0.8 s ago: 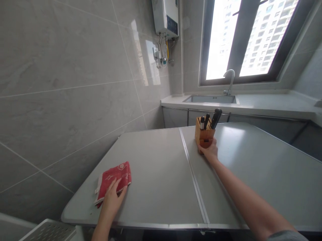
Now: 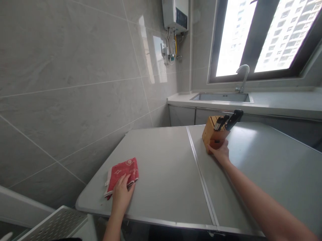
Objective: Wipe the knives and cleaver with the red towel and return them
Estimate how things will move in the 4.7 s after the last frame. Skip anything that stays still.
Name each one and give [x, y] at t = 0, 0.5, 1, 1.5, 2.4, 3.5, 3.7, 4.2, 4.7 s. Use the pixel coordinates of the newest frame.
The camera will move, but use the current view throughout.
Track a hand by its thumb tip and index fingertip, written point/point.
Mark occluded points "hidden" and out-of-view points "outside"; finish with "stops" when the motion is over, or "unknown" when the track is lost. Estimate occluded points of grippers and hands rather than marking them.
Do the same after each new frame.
red patterned towel: [122, 175] [123, 174] [133, 170] [193, 179] [199, 201] [195, 197] stops
black-handled kitchen knife: hidden [219, 124] [219, 124] [219, 124] [219, 124] [219, 124] [219, 124] [218, 123] [223, 109]
left hand: [133, 182]/[131, 175] [133, 176]/[131, 174] [128, 168]/[127, 166] [194, 187]/[197, 186] [185, 179]/[187, 175] [182, 175]/[183, 172] stops
right hand: [208, 145]/[223, 138] [213, 152]/[229, 142] [252, 177]/[248, 172] [220, 187]/[204, 185] [213, 195]/[205, 178] [227, 129]/[225, 131] [219, 119]/[219, 116] [220, 124]/[220, 124] [227, 102]/[227, 104]

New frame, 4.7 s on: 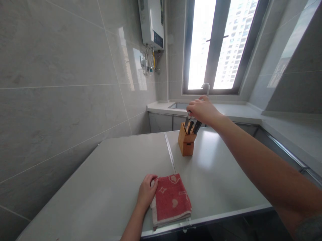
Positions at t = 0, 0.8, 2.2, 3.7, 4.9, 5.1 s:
red patterned towel: [171, 199] [171, 199] [171, 199] [170, 164] [164, 166] [164, 166]
black-handled kitchen knife: [188, 117] [165, 146] [143, 151] [167, 152] [173, 151] [173, 151]
left hand: [157, 179]/[159, 178] [158, 178]/[158, 177] [151, 160]/[153, 163] [162, 165]/[163, 168] [163, 168]/[165, 168] [163, 168]/[164, 167]
right hand: [190, 112]/[190, 114] [179, 147]/[180, 153] [167, 174]/[165, 167] [172, 152]/[165, 154] [166, 161]/[164, 157] [166, 161]/[164, 156]

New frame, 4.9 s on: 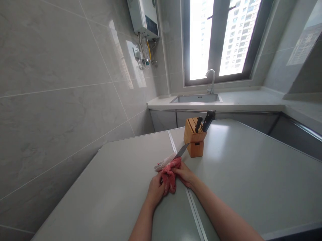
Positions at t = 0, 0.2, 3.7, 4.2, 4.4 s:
red patterned towel: [170, 173] [169, 173] hidden [185, 161] [185, 160]
black-handled kitchen knife: [179, 155] [179, 154] [172, 167] stops
left hand: [168, 177]/[171, 176] [168, 177]/[170, 176] [165, 175]/[163, 183] stops

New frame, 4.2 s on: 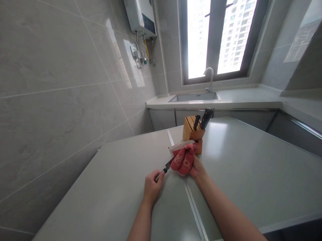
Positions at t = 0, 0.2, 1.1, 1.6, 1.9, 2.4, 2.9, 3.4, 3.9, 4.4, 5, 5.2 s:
red patterned towel: [183, 159] [184, 158] [186, 156] [177, 164] [169, 174] [168, 177] stops
black-handled kitchen knife: [169, 165] [169, 165] [169, 163] [168, 158] [170, 155] [176, 156] stops
left hand: [163, 173]/[162, 180] [163, 173]/[162, 180] [161, 173]/[160, 180] [159, 171]/[160, 178] [161, 172]/[163, 176] [164, 174]/[166, 172] stops
right hand: [189, 148]/[185, 148] [190, 148]/[185, 147] [191, 148]/[188, 146] [181, 153]/[177, 153] [170, 165]/[168, 161] [167, 172]/[165, 164] stops

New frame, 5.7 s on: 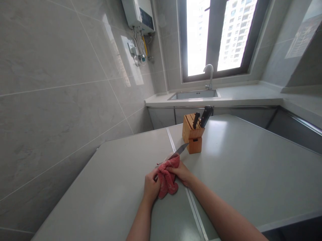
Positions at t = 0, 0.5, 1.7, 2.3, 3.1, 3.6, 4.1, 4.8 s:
red patterned towel: [168, 177] [168, 175] [173, 166] [178, 161] [185, 155] [185, 156] [184, 157] [169, 176]
black-handled kitchen knife: [176, 153] [177, 153] [163, 171] [166, 166] [168, 167] [170, 164] [169, 158] [173, 155]
left hand: [163, 173]/[166, 170] [164, 172]/[166, 171] [164, 172]/[163, 179] [163, 172]/[163, 179] [164, 173]/[163, 179] [163, 172]/[162, 179] [160, 170]/[160, 178] [163, 172]/[166, 168]
right hand: [167, 169]/[166, 162] [167, 166]/[166, 161] [175, 156]/[173, 154] [181, 150]/[180, 148] [190, 145]/[189, 144] unknown

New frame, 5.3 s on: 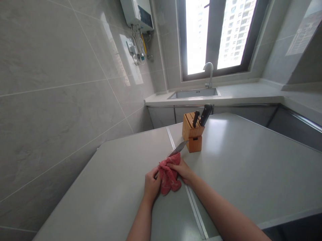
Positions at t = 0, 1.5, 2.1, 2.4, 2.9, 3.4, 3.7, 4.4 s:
red patterned towel: [170, 173] [182, 157] [186, 153] [189, 152] [171, 168] [170, 173] [170, 172] [169, 175]
black-handled kitchen knife: [174, 153] [167, 163] [169, 164] [169, 158] [166, 151] [170, 150] [168, 149] [167, 149]
left hand: [163, 170]/[166, 169] [163, 170]/[163, 177] [164, 171]/[163, 177] [161, 169]/[160, 177] [159, 170]/[161, 173] [164, 170]/[166, 170] stops
right hand: [168, 164]/[168, 160] [186, 146]/[186, 144] [192, 144]/[190, 142] [196, 142]/[192, 141] [174, 157]/[172, 155] [170, 166]/[167, 157] [171, 157]/[170, 154] [170, 167]/[165, 159]

